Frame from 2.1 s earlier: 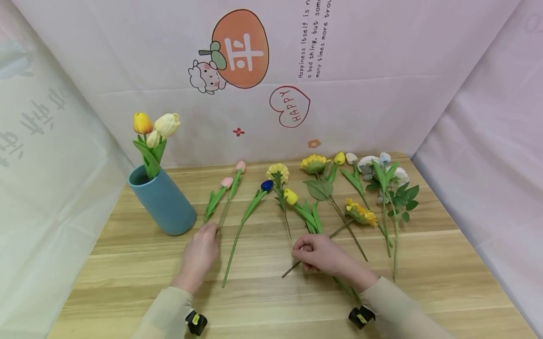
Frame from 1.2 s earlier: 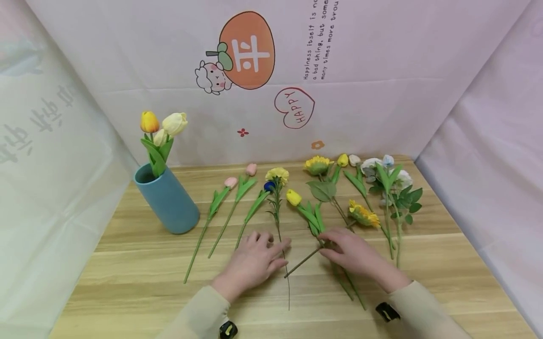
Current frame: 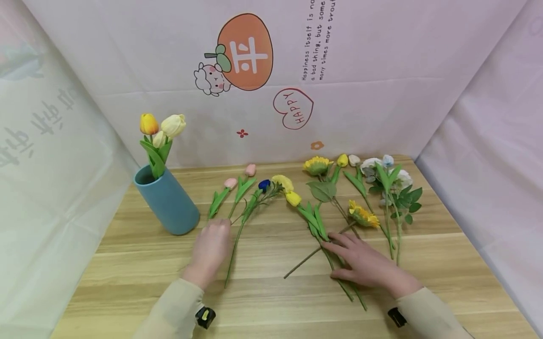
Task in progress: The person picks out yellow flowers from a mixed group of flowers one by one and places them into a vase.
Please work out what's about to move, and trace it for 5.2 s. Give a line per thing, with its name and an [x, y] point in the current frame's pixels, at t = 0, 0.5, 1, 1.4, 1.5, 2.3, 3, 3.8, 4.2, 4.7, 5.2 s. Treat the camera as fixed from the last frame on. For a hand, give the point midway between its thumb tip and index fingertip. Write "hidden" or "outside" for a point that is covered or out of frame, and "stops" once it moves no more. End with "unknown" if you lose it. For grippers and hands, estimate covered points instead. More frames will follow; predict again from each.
yellow carnation: [257, 201] [280, 193] [291, 188] [281, 163] [277, 157] [237, 136] [204, 109] [181, 136] stops
yellow tulip: [316, 223] [316, 223] [316, 223] [316, 223] [316, 223] [316, 223] [316, 223] [316, 223] [316, 223] [306, 222] [281, 229]
yellow tulip with bent stem: [327, 254] [327, 254] [327, 254] [327, 254] [327, 254] [327, 254] [327, 254] [327, 254] [327, 254] [308, 245] [286, 241]
left hand: [231, 231] [223, 202] [237, 183] [218, 163] [213, 159] [187, 155] [171, 151] [164, 173] [162, 180] [244, 223] [284, 247]
right hand: [331, 258] [331, 258] [330, 258] [331, 258] [331, 258] [332, 256] [333, 250] [334, 247] [346, 257] [333, 257] [301, 257]

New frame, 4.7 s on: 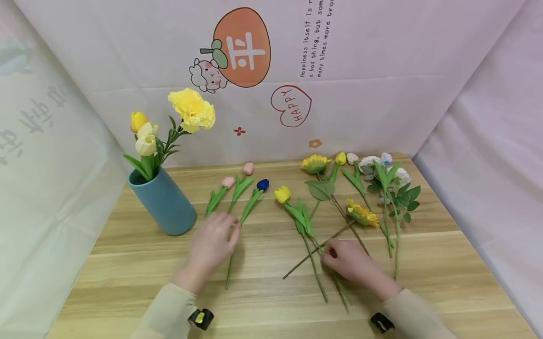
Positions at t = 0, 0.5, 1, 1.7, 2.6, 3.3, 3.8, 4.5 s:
yellow tulip: [305, 221] [280, 229] [278, 230] [264, 226] [242, 204] [200, 156] [159, 149] [128, 179]
yellow tulip with bent stem: [307, 246] [286, 244] stops
left hand: [242, 224] [282, 247] [290, 258] [266, 248] [229, 205] [183, 163] [148, 166] [139, 181]
right hand: [332, 257] [300, 257] [305, 259] [317, 253] [319, 258] [320, 256] [322, 244] [336, 232]

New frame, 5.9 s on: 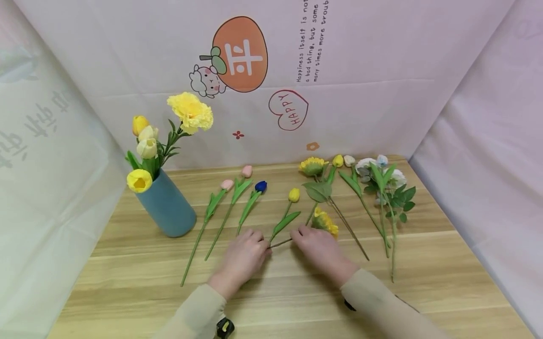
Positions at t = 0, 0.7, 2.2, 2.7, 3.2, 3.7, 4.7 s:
sunflower with bare stem: [312, 226] [290, 220] [221, 156] [197, 144] [175, 150] [173, 151] [151, 160]
left hand: [274, 249] [259, 242] [182, 164] [166, 166] [160, 175] [160, 169] [152, 185]
right hand: [306, 238] [300, 251] [303, 259] [302, 259] unknown

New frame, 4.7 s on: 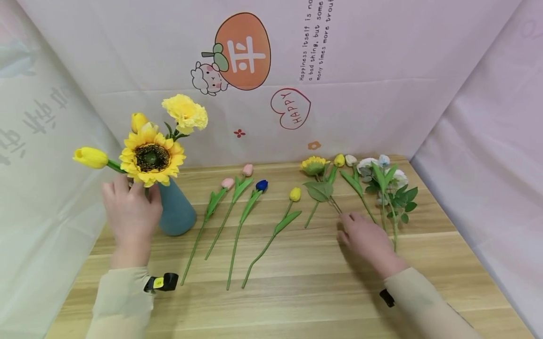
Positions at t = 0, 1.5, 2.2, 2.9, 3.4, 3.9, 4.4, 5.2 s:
sunflower with leaves: [327, 193] [310, 200] [301, 209] [300, 209] [295, 212] [280, 214] [282, 212] [274, 183]
left hand: [153, 184] [251, 233] [286, 248] [303, 270] [275, 262] [253, 245] [258, 234] [228, 185]
right hand: [345, 226] [323, 238] [302, 264] [330, 239] stops

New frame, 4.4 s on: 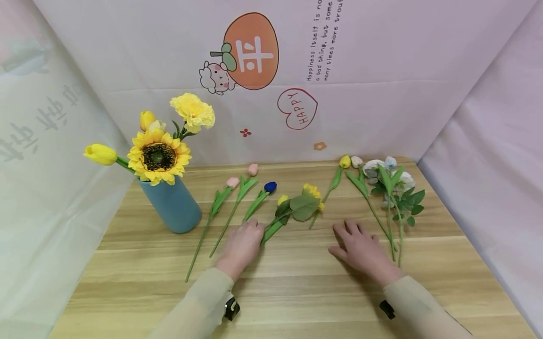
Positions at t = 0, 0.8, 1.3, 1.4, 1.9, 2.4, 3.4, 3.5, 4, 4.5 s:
sunflower with leaves: [287, 213] [279, 183] [249, 146] [240, 144] [188, 136] [181, 135] [162, 145] stops
left hand: [262, 234] [234, 185] [198, 165] [192, 164] [166, 167] [170, 162] [190, 187] [212, 198] [266, 245] [256, 241]

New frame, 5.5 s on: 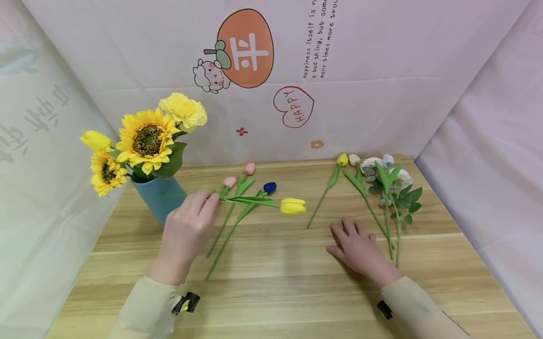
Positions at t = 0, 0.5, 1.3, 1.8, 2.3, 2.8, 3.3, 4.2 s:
yellow tulip with bent stem: [238, 200] [227, 192] [181, 163] [161, 157] [156, 154] stops
short yellow tulip: [327, 188] [327, 188] [327, 188] [327, 188] [327, 189] [320, 194] [287, 220] [278, 227]
left hand: [221, 198] [210, 187] [169, 171] [158, 173] [157, 187] [206, 206] [247, 216] [277, 236]

